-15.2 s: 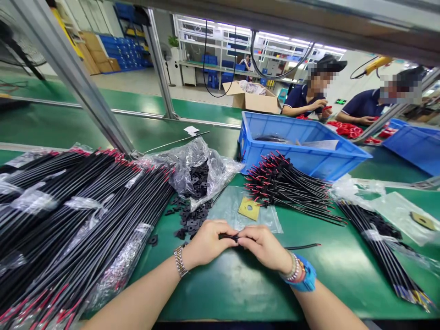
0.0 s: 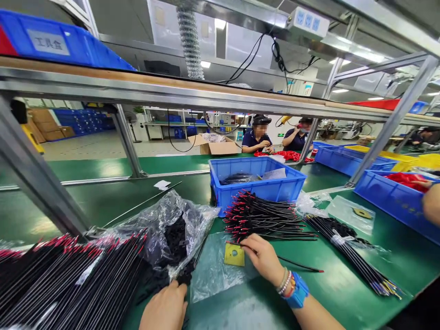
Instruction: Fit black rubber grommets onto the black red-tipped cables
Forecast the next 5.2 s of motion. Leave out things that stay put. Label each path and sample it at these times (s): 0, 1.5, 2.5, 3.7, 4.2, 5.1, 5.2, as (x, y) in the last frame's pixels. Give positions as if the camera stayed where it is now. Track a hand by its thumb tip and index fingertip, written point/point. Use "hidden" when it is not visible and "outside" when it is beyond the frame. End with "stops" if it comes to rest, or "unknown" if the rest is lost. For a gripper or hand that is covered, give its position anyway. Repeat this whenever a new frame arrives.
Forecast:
black red-tipped cable: (282, 258) (280, 263) (280, 237) (275, 262) (276, 262) (260, 269) (258, 272)
black rubber grommet: hidden hidden (199, 271) (195, 265) (196, 265) (212, 276) (215, 280)
right hand: (245, 246)/(239, 245) (241, 253)/(234, 253) (257, 236)/(253, 230) (244, 257)/(239, 257) (239, 256)/(234, 256) (236, 276)/(227, 273) (235, 280)/(226, 276)

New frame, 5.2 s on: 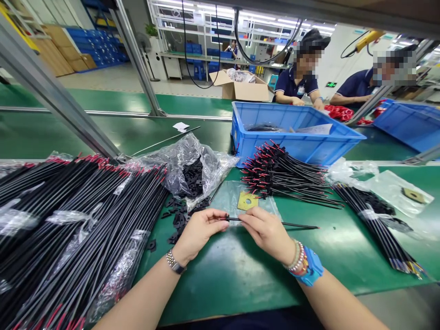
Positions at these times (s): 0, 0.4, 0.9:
black red-tipped cable: (272, 223) (269, 235) (267, 235)
black rubber grommet: (227, 218) (235, 230) (234, 228)
left hand: (230, 223)/(229, 216) (236, 233)/(238, 231) (235, 234)/(237, 230)
right hand: (246, 223)/(238, 218) (239, 228)/(238, 237) (237, 228)/(237, 238)

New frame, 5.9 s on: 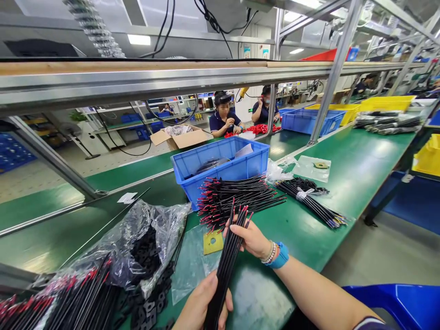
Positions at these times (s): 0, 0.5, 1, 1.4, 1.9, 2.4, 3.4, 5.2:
bundle of black red-tipped cables: (224, 270) (219, 277) (219, 274) (217, 277) (214, 280) (212, 277) (208, 286) (236, 298)
black red-tipped cable: hidden hidden hidden hidden (223, 261) (242, 214) (234, 293) hidden
left hand: (220, 273)/(230, 281) (218, 267)/(227, 262) (219, 268)/(223, 257) (219, 269)/(220, 254) (215, 269)/(219, 256) (216, 273)/(222, 266) (217, 271)/(217, 257) (221, 272)/(246, 292)
right hand: (230, 226)/(227, 225) (223, 238)/(223, 237) (231, 224)/(228, 219) (225, 240)/(220, 233) (245, 214)/(242, 215) (289, 194)/(288, 193) (220, 236)/(222, 236) outside

